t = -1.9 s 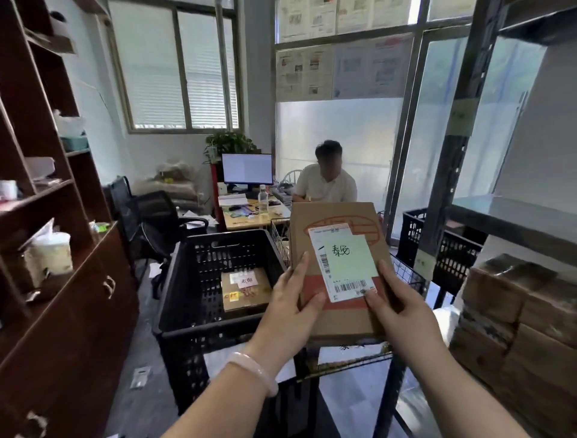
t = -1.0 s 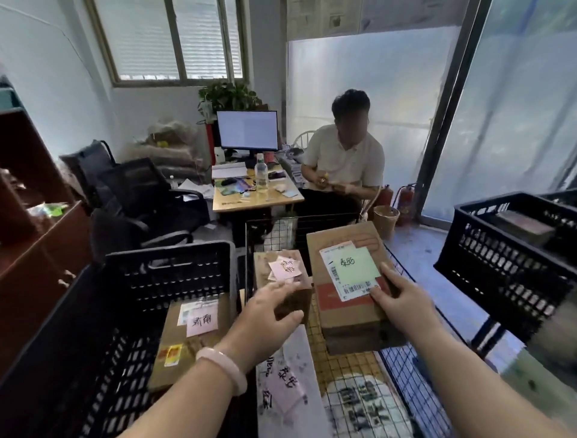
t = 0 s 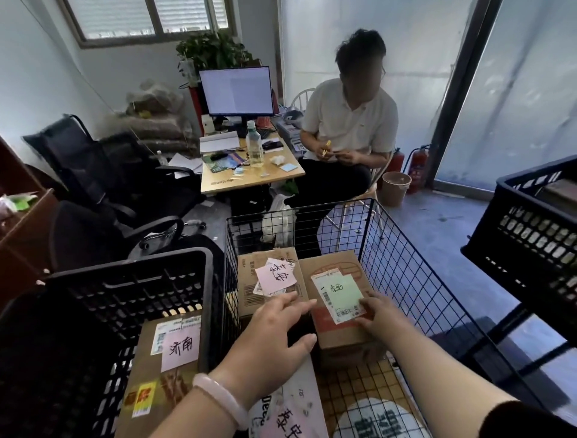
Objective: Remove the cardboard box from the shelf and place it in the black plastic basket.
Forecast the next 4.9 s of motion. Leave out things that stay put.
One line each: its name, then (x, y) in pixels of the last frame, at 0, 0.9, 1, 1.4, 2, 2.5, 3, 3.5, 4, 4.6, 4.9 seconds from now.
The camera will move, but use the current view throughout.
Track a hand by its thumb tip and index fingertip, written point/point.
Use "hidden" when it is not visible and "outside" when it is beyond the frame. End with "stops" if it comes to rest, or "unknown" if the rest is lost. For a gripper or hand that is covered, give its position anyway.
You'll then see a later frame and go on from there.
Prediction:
left hand: (315, 329)/(316, 290) outside unknown
right hand: (354, 317)/(359, 293) outside unknown

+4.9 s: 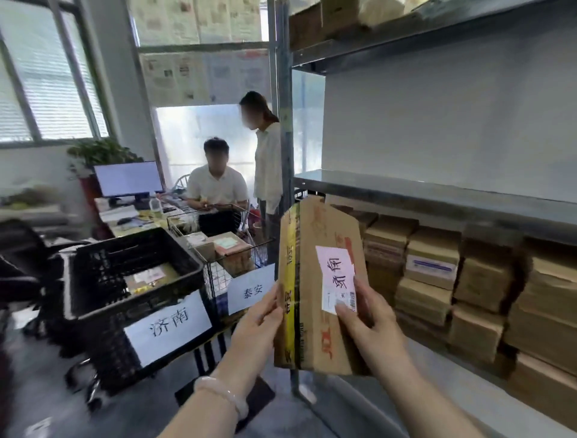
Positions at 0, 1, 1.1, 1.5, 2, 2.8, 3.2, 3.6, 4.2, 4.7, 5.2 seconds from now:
cardboard box with red print and yellow tape: (323, 287) (196, 227) (185, 225) (153, 236) (157, 263) stops
left hand: (282, 302)/(284, 282) (192, 243)/(178, 218) (183, 240)/(173, 219) (152, 249)/(133, 231) (155, 269)/(142, 262) (210, 238)/(206, 220) (321, 276)/(330, 244) (525, 396)/(554, 338) outside outside outside
right hand: (337, 299)/(354, 271) (204, 243)/(207, 219) (197, 239)/(198, 216) (166, 244)/(165, 225) (172, 244)/(176, 231) (212, 246)/(227, 225) (317, 290)/(346, 255) (516, 413)/outside outside outside outside

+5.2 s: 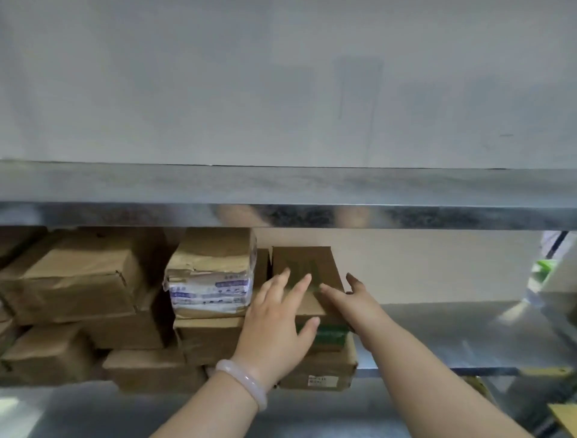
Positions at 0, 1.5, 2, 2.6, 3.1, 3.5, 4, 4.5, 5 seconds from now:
cardboard box with green tape and blue note: (311, 291) outside hidden hidden hidden hidden hidden hidden hidden
right hand: (317, 283)/(345, 274) outside unknown

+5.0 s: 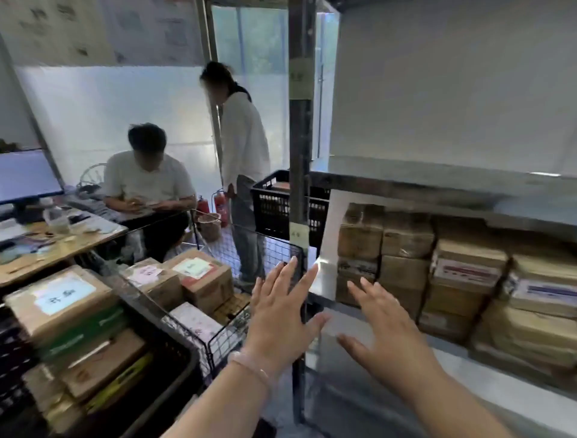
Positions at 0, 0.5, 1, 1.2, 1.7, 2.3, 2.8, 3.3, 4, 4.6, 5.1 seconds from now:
plain cardboard box with pink note and small white sticker: outside outside outside outside outside outside outside outside outside outside (424, 350)
left hand: (328, 305)/(314, 257) outside outside outside outside outside outside outside unknown
right hand: (336, 326)/(353, 270) outside outside outside outside outside outside outside unknown

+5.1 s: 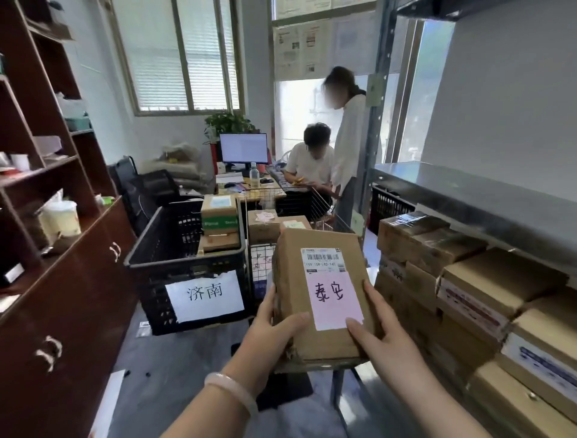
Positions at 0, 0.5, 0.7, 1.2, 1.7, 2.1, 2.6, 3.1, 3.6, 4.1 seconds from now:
plain cardboard box with pink note and small white sticker: (323, 296) (296, 224) (289, 209) (277, 222) (267, 237) stops
left hand: (314, 316)/(280, 279) (263, 225)/(254, 212) (249, 214)/(244, 201) (252, 214)/(248, 202) (259, 214)/(256, 201) (265, 212)/(262, 200) (280, 214)/(280, 197) (331, 258)/(344, 229) (468, 425)/(527, 369) unknown
right hand: (347, 317)/(364, 277) (304, 231)/(317, 210) (295, 213)/(307, 197) (279, 217)/(288, 207) (271, 230)/(276, 220) (271, 233)/(277, 222) (278, 216)/(286, 198) (326, 264)/(352, 235) (464, 437)/outside unknown

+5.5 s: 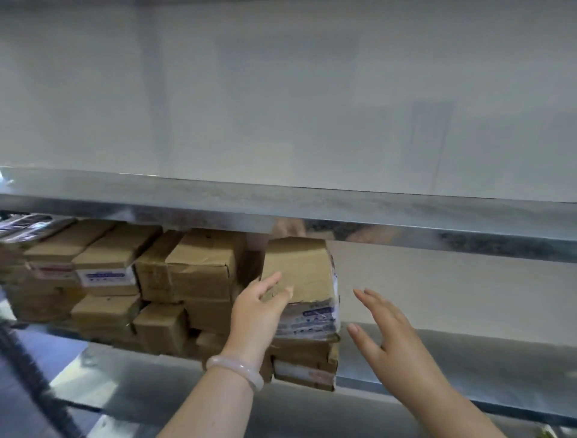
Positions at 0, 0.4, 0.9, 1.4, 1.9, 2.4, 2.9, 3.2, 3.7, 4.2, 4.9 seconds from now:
cardboard box with white and purple tape and pink note: (302, 287) (264, 321) (48, 382) outside outside outside outside outside outside outside outside
left hand: (292, 284)/(287, 267) (243, 345)/(238, 321) outside/(38, 404) outside unknown
right hand: (347, 324)/(353, 286) (300, 335)/(288, 320) (105, 400)/(104, 353) outside outside outside outside outside outside outside outside

